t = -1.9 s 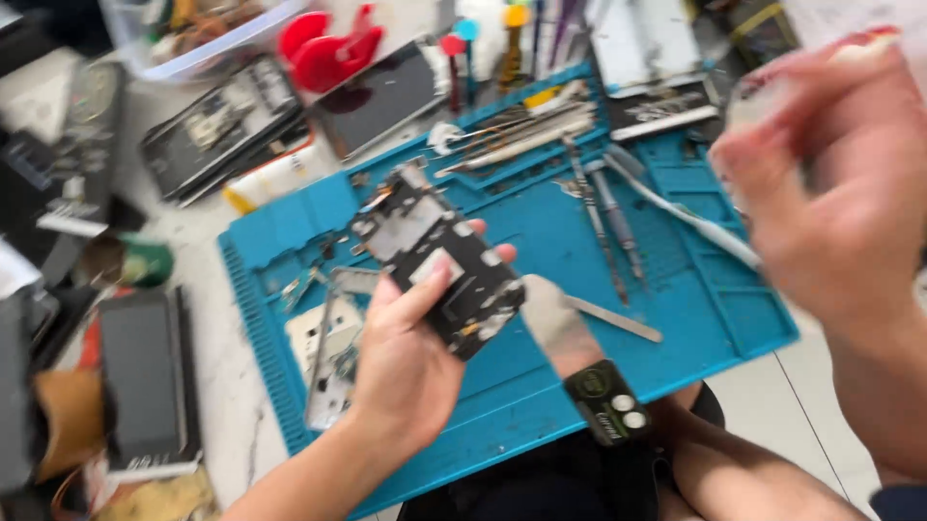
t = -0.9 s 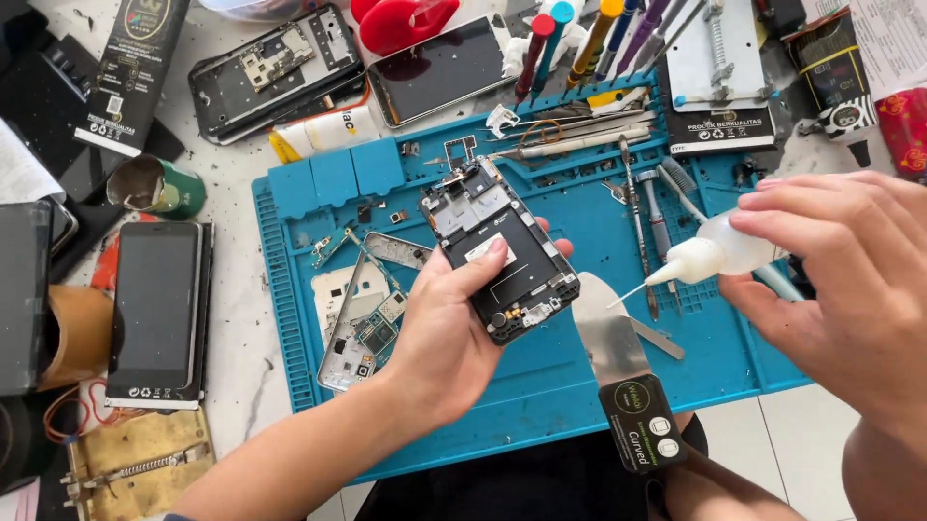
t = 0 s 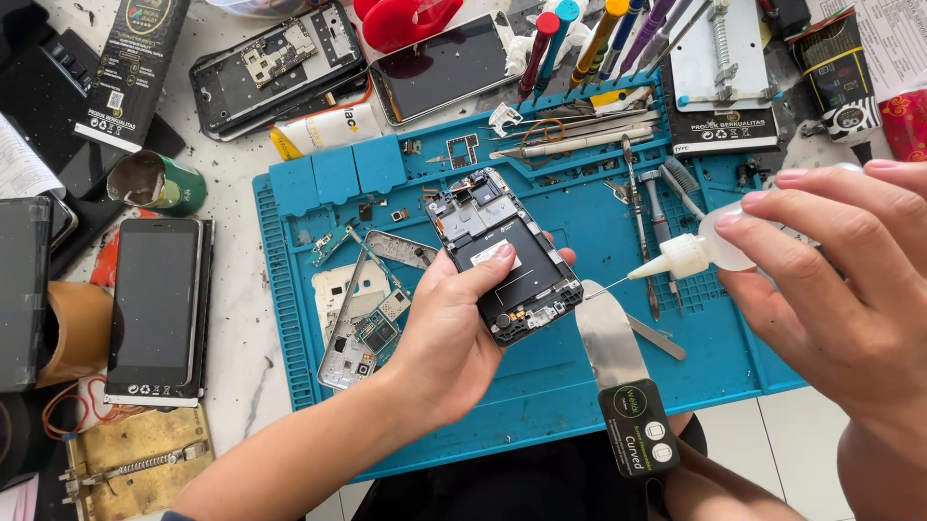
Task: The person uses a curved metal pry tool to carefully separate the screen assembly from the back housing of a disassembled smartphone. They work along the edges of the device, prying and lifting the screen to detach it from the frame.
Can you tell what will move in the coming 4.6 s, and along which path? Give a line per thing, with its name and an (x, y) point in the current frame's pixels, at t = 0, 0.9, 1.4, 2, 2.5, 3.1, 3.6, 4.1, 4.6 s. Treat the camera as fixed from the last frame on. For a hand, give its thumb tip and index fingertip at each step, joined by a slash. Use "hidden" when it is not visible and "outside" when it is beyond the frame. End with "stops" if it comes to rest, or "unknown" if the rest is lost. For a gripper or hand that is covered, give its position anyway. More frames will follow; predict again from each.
smartphone screen assembly: (504, 256) (505, 252) (500, 246) (482, 226) (471, 222) (469, 234) (507, 224) (501, 227) (496, 225)
curved metal pry tool with black handle: (624, 381) (614, 380) (610, 379) (605, 354) (577, 365) (553, 373) (636, 325) (617, 335) (603, 344)
translucent squeeze bottle with needle tip: (731, 239) (820, 166) (850, 141) stops
left hand: (514, 246)/(514, 225) (516, 251)/(513, 224) (515, 251)/(507, 221) (523, 255)/(500, 209) (508, 250)/(475, 197) (501, 252)/(467, 205) (546, 274)/(553, 240) (541, 270)/(545, 237) (539, 273)/(540, 240)

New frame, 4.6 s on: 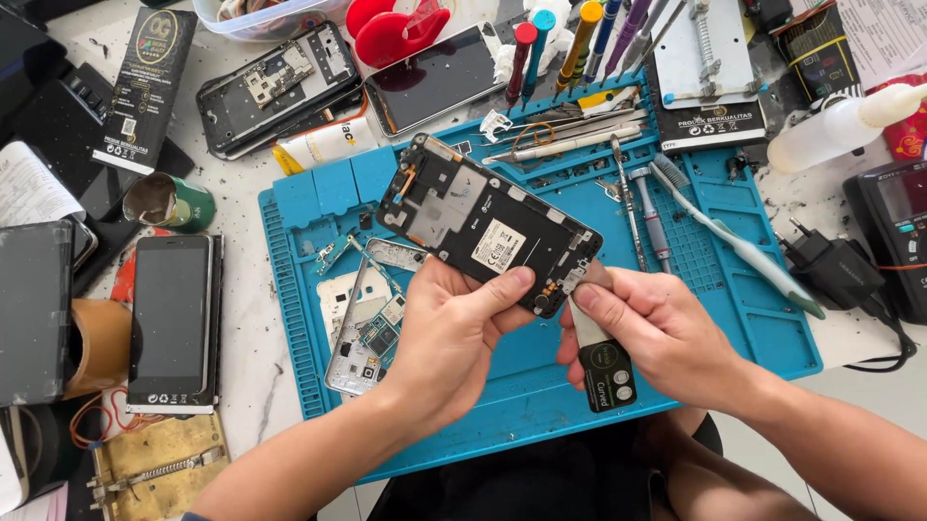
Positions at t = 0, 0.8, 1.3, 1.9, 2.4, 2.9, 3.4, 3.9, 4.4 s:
smartphone screen assembly: (490, 226) (480, 220) (472, 219) (509, 204) (566, 323) (534, 358) (533, 363) (536, 370) (527, 376)
curved metal pry tool with black handle: (600, 339) (587, 328) (572, 324) (648, 263) (671, 314) (654, 328) (655, 324) (660, 338) (662, 350)
left hand: (532, 270)/(533, 239) (525, 261)/(524, 233) (516, 255)/(519, 232) (490, 238)/(523, 222) (581, 355)/(574, 347) (590, 343)/(578, 403) (592, 344)/(586, 403) (595, 359)/(584, 415) (587, 358)/(559, 404)
right hand: (579, 293)/(570, 324) (578, 298)/(554, 326) (564, 295)/(535, 315) (639, 238)/(609, 257) (665, 304)/(655, 356) (644, 334)/(674, 376) (653, 333)/(673, 382) (662, 350)/(692, 393) (664, 361)/(695, 404)

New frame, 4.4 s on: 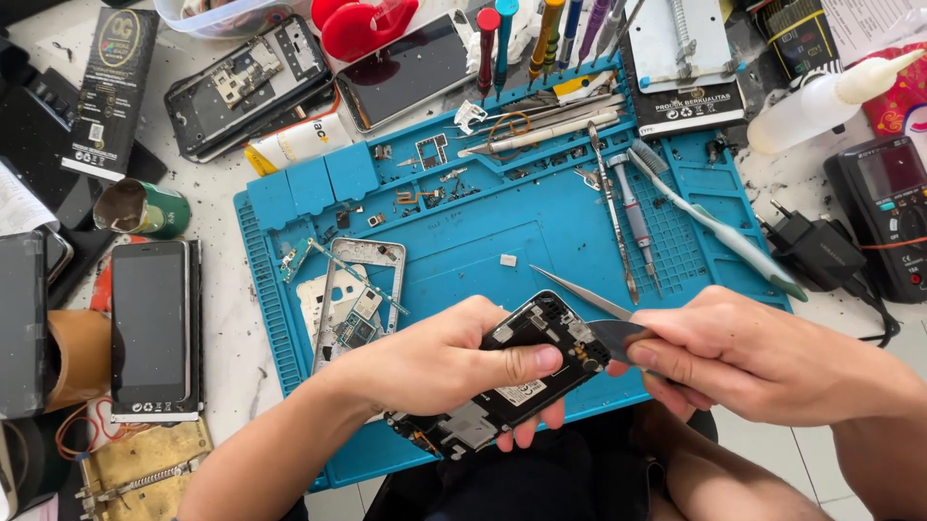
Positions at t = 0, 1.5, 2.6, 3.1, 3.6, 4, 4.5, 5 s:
smartphone screen assembly: (501, 376) (529, 356) (554, 331) (554, 332) (547, 327) (551, 329) stops
curved metal pry tool with black handle: (637, 344) (659, 329) (627, 317) (614, 322) (605, 309) (606, 312) (609, 307) (621, 313)
left hand: (561, 357)/(535, 403) (565, 309)/(589, 355) (582, 355)/(591, 334) (582, 356)/(593, 331) (582, 345)/(588, 324) (585, 348)/(591, 327) (585, 348)/(589, 325) (585, 355)/(585, 335)
right hand: (638, 357)/(673, 399) (641, 295)/(645, 366) (656, 326)/(638, 344) (644, 337)/(647, 340) (630, 324)/(655, 329) (629, 323)/(663, 333) (626, 325)/(640, 331) (635, 334)/(645, 342)

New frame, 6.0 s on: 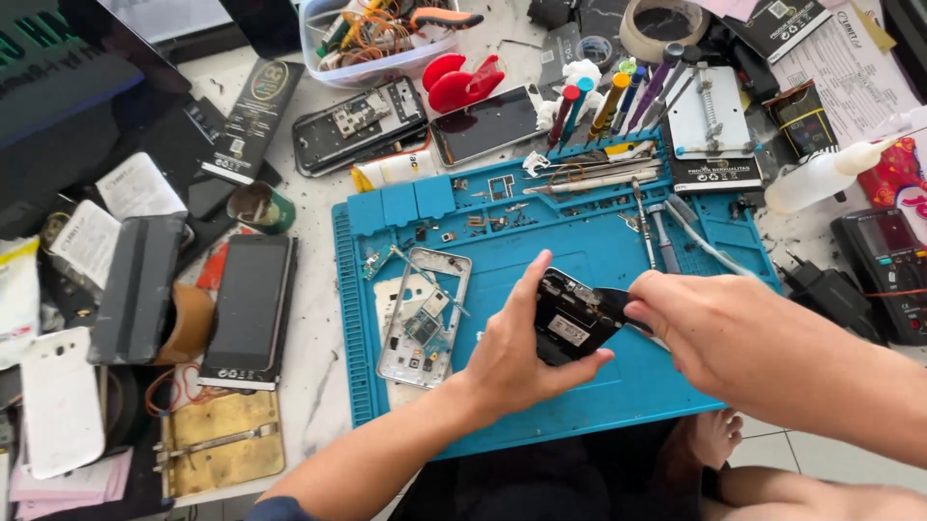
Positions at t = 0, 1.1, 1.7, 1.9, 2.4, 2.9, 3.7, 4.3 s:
smartphone screen assembly: (574, 316) (575, 326) (590, 315) (593, 309) (570, 306) (570, 307) (574, 321) (563, 307)
curved metal pry tool with black handle: (620, 305) (627, 314) (642, 322) (651, 315) (633, 291) (648, 292) (662, 325) (657, 314)
left hand: (605, 358)/(542, 252) (600, 354)/(531, 273) (599, 346)/(538, 279) (602, 340)/(545, 274) (587, 327)/(527, 268) (578, 339)/(531, 256) (578, 348)/(554, 271) (563, 337)/(550, 255)
right hand: (634, 323)/(668, 328) (642, 347)/(657, 331) (656, 340)/(651, 334) (663, 327)/(658, 326) (658, 300)/(648, 310) (663, 299)/(638, 285) (659, 315)/(652, 336) (648, 300)/(648, 324)

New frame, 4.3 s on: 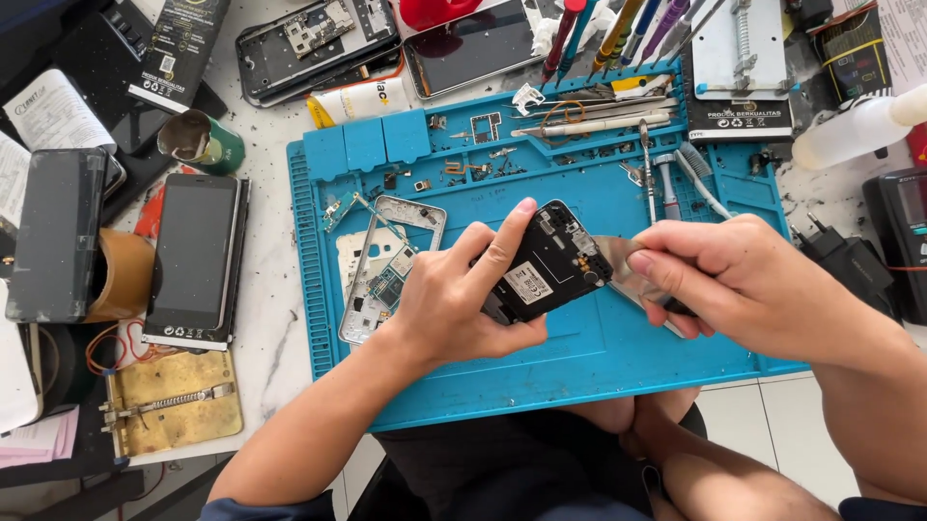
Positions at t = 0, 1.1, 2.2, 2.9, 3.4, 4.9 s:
smartphone screen assembly: (539, 269) (559, 324) (516, 313) (556, 311) (551, 294) (544, 327)
curved metal pry tool with black handle: (646, 281) (730, 322) (645, 245) (660, 250) (659, 227) (614, 306)
left hand: (538, 301)/(526, 207) (541, 377)/(588, 269) (499, 291)/(602, 323) (544, 366)/(585, 249) (539, 337)/(561, 235) (512, 356)/(584, 279)
right hand: (637, 264)/(635, 292) (709, 293)/(663, 272) (631, 267)/(620, 229) (667, 257)/(629, 258) (627, 266)/(614, 271) (624, 283)/(603, 292)

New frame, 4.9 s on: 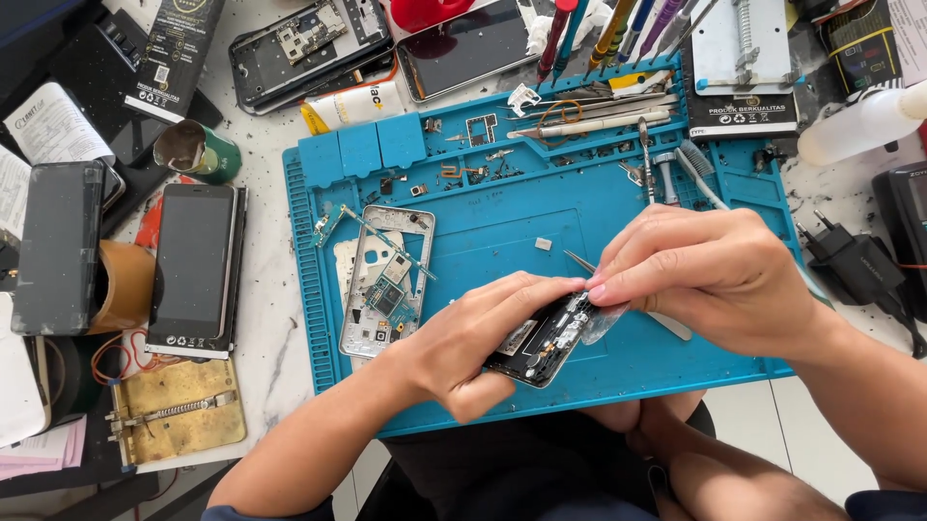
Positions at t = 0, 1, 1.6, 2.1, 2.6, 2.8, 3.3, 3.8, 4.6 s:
smartphone screen assembly: (539, 336) (537, 352) (541, 360) (542, 363) (550, 370) (554, 371) (519, 297) (514, 276) (501, 271)
curved metal pry tool with black handle: (608, 316) (604, 341) (599, 329) (588, 359) (660, 321) (667, 331) (632, 246) (637, 260) (625, 315)
left hand: (507, 366)/(578, 287) (524, 359)/(580, 304) (523, 368)/(581, 308) (526, 369)/(580, 309) (526, 381)/(583, 312) (524, 386)/(584, 312) (549, 308)/(518, 232) (537, 285)/(504, 215) (534, 277)/(490, 213)
right hand: (618, 292)/(597, 301) (629, 339)/(588, 321) (628, 351)/(592, 346) (618, 350)/(588, 353) (583, 407)/(585, 380) (591, 418)/(585, 382) (623, 314)/(611, 263) (608, 287)/(610, 242) (595, 290)/(593, 297)

